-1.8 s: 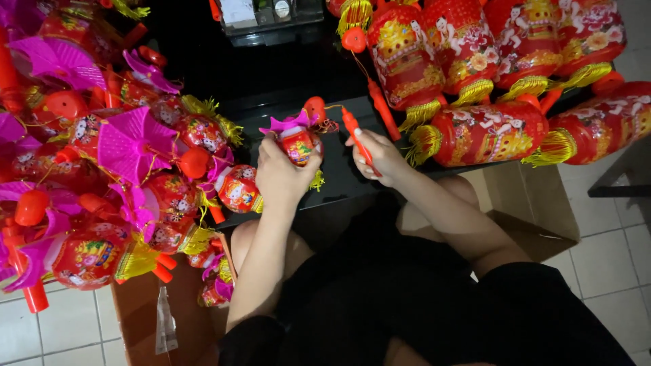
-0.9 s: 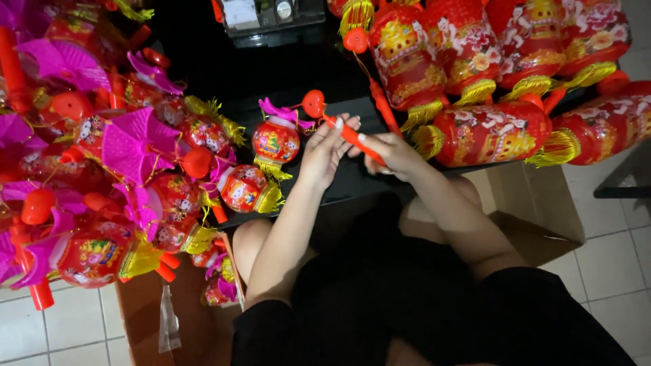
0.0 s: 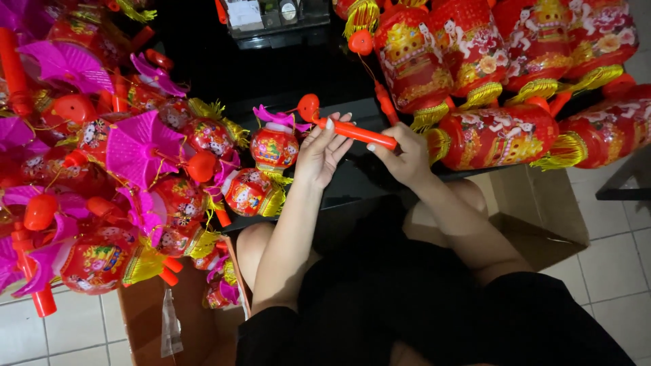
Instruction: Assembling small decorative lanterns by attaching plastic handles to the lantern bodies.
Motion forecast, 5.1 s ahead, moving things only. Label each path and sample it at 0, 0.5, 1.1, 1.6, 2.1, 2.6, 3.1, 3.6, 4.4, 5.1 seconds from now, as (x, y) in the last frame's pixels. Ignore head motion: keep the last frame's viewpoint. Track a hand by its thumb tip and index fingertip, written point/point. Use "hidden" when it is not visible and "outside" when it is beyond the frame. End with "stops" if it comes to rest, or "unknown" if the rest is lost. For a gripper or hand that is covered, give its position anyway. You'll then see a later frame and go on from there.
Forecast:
red plastic lantern handle: (359, 134) (355, 135) (357, 135) (356, 135) (359, 141) (357, 142) (357, 140) (351, 142) (351, 112) (341, 137)
left hand: (332, 121)/(339, 113) (327, 118)/(336, 112) (326, 117)/(337, 110) (326, 117)/(338, 111) (331, 115)/(343, 116) (331, 115)/(346, 120) (330, 114)/(345, 117) (322, 116)/(336, 119) (332, 116)/(355, 121) (317, 121)/(332, 117)
right hand: (372, 142)/(380, 141) (367, 146)/(378, 140) (368, 143)/(373, 135) (367, 145)/(372, 144) (360, 153)/(375, 143) (360, 152)/(366, 145) (363, 149)/(367, 143) (356, 155)/(359, 143) (352, 86)/(354, 89) (331, 148)/(333, 127)

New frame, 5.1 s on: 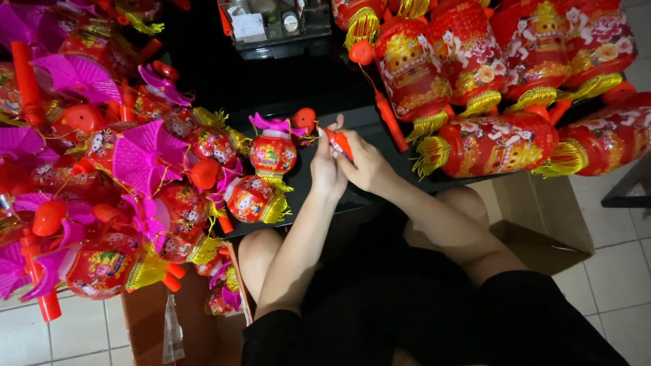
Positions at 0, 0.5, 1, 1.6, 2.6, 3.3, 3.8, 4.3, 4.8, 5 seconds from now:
red plastic lantern handle: (344, 145) (346, 123) (363, 131) (337, 141) (342, 141) (345, 141) stops
blue and white battery: (339, 149) (347, 137) (355, 124) stops
left hand: (320, 129)/(335, 125) (318, 126)/(331, 122) (334, 130)/(335, 122) (312, 124)/(323, 123) (318, 126)/(320, 119) (323, 127)/(322, 115) (329, 130)/(326, 115) stops
right hand: (334, 156)/(336, 135) (347, 132)/(347, 113) (349, 133)/(354, 119) (350, 155)/(349, 158) (350, 151)/(350, 143) (353, 155)/(356, 142) (353, 152)/(359, 140) (351, 151)/(357, 133) (351, 150)/(357, 138) (356, 142)/(355, 141)

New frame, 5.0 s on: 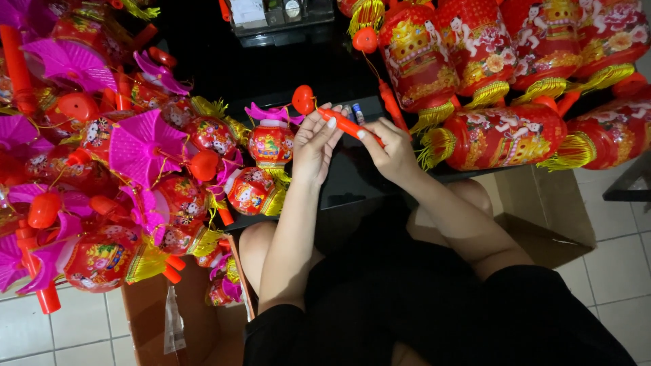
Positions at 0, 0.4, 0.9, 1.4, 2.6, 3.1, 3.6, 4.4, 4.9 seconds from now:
small red lantern with pink roof: (272, 141) (272, 141) (272, 141) (272, 141) (351, 146) (366, 143) (336, 129) (344, 138) (354, 141)
red plastic lantern handle: (351, 128) (351, 130) (349, 128) (356, 131) (376, 139) (429, 90) (386, 115) (381, 126) (392, 102)
left hand: (335, 121)/(331, 105) (336, 123)/(332, 107) (341, 126)/(335, 108) (344, 126)/(337, 109) (353, 180)/(324, 102) (367, 177)/(358, 128) (334, 138)/(332, 117) (334, 138)/(338, 119) (360, 166)/(327, 111)
right hand: (359, 132)/(357, 132) (358, 140)/(360, 137) (360, 135)/(358, 138) (354, 139)/(360, 127) (375, 154)/(375, 125) (437, 100)/(423, 79) (391, 108)/(384, 111) (385, 119)/(375, 115) (383, 127)/(385, 113)

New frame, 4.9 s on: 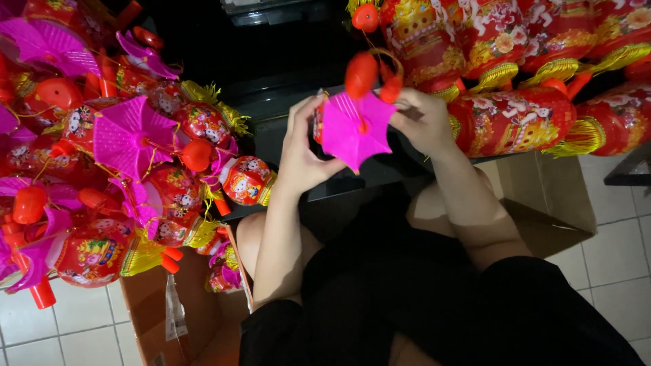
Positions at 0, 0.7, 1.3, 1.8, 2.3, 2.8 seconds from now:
small red lantern with pink roof: (352, 128) (349, 171) (340, 136) (323, 130) (331, 132) (334, 133)
red plastic lantern handle: (392, 86) (389, 147) (388, 121) (372, 112) stops
left hand: (358, 156)/(323, 97) (332, 176)/(336, 191) (333, 159)/(336, 133) (307, 140)/(319, 125) (314, 139)/(325, 127) (318, 142)/(328, 127)
right hand: (382, 113)/(385, 98) (398, 178)/(390, 157) (383, 131)/(382, 112) (375, 109)/(361, 103) (373, 110)/(359, 108) (376, 112)/(361, 118)

